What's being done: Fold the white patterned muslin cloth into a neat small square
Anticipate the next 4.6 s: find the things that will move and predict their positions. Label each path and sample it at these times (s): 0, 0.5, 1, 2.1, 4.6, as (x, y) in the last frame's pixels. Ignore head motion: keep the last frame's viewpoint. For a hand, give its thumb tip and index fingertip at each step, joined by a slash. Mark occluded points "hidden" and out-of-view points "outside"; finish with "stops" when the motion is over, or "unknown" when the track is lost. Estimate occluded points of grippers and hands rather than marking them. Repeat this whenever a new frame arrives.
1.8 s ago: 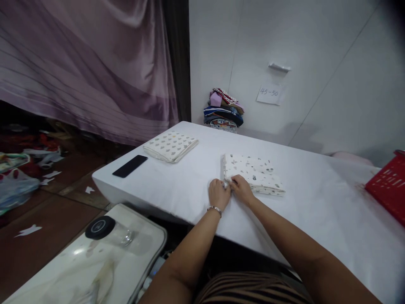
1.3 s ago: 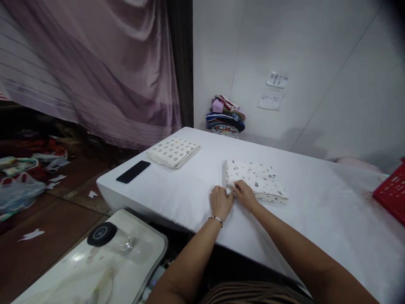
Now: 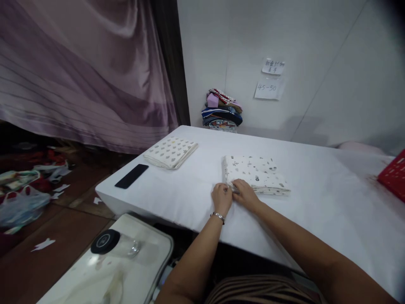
white muslin cloth with small mixed prints: (254, 174) (256, 174) (255, 175) (256, 175) (243, 187)
left hand: (228, 188)/(230, 190) (228, 187)/(230, 189) (227, 187)/(231, 189) (231, 186)/(227, 182) (210, 178)/(205, 176)
right hand: (234, 193)/(230, 186) (234, 185)/(230, 185) (234, 190)/(230, 186) (237, 182)/(234, 180) (270, 181)/(267, 184)

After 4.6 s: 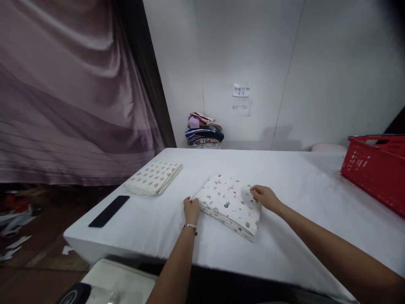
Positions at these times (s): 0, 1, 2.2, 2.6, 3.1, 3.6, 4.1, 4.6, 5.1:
white muslin cloth with small mixed prints: (228, 202) (232, 203) (233, 193) stops
left hand: (196, 198)/(190, 197) (200, 193)/(198, 191) (200, 193)/(196, 192) (200, 193)/(196, 191) (200, 193)/(197, 191) (200, 193)/(197, 191) (200, 193)/(197, 191) (201, 193)/(198, 191) (205, 200)/(209, 196)
right hand: (251, 192)/(249, 195) (223, 172)/(228, 176) (229, 217)/(225, 211) (229, 213)/(228, 214) unknown

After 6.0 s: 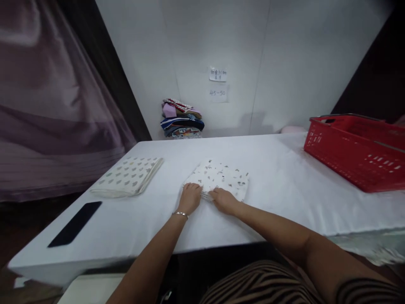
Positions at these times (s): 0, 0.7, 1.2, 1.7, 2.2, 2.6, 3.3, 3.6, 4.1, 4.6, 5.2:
white muslin cloth with small mixed prints: (217, 179) (218, 182) (220, 180) (224, 179) (226, 177) (227, 180) (229, 185) (227, 186) (226, 183) (225, 183) (224, 186)
left hand: (199, 193)/(204, 191) (221, 200)/(224, 197) (227, 199)/(226, 204) (230, 198)/(228, 201) (238, 205)/(237, 205) (238, 209)/(239, 201) (215, 208)/(216, 199) (196, 195)/(198, 189) (199, 189)/(203, 189) (201, 189)/(204, 192) (199, 188)/(202, 193)
right hand: (214, 200)/(209, 197) (254, 179)/(249, 174) (249, 176)/(244, 172) (252, 176)/(247, 173) (254, 175)/(249, 174) (252, 182)/(244, 175) (237, 214)/(229, 202) (231, 207)/(225, 201) (227, 203)/(226, 203) stops

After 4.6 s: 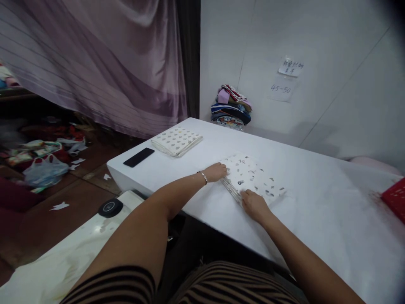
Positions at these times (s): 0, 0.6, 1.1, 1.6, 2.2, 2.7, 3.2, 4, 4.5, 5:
left hand: (224, 175)/(225, 179) (223, 174)/(223, 179) (218, 177)/(224, 178) (217, 167)/(216, 169) (218, 167)/(215, 165) (218, 165)/(216, 166) (214, 166)/(213, 167) (226, 168)/(228, 162) (225, 171)/(226, 164) (224, 171)/(225, 164)
right hand: (245, 200)/(242, 198) (245, 199)/(240, 198) (244, 202)/(238, 196) (243, 203)/(235, 194) (243, 203)/(234, 194) (243, 204)/(234, 194) (242, 203)/(235, 199) (220, 195)/(219, 178) (229, 165)/(231, 157) (228, 164)/(231, 157)

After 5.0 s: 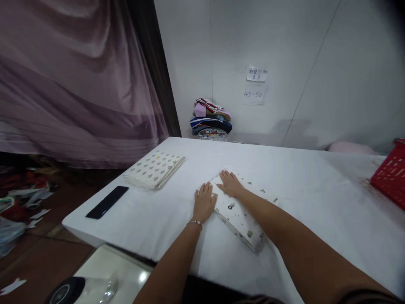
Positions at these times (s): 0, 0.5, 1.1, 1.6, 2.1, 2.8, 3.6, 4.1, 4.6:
white muslin cloth with small mixed prints: (244, 207) (244, 207) (244, 207) (244, 207) (244, 207) (245, 208) (261, 213) (260, 215) (256, 220)
left hand: (215, 197)/(215, 187) (216, 197)/(215, 187) (217, 197)/(215, 188) (227, 202)/(224, 189) (229, 210)/(230, 199) (212, 193)/(208, 187) (228, 220)/(223, 212) (226, 223)/(226, 217) (227, 225)/(228, 220)
right hand: (218, 186)/(220, 176) (248, 193)/(248, 182) (238, 242)/(233, 219) (238, 249)/(231, 227) (254, 223)/(248, 202) (275, 201)/(279, 193) (261, 207)/(257, 196) (239, 204)/(237, 193) unknown

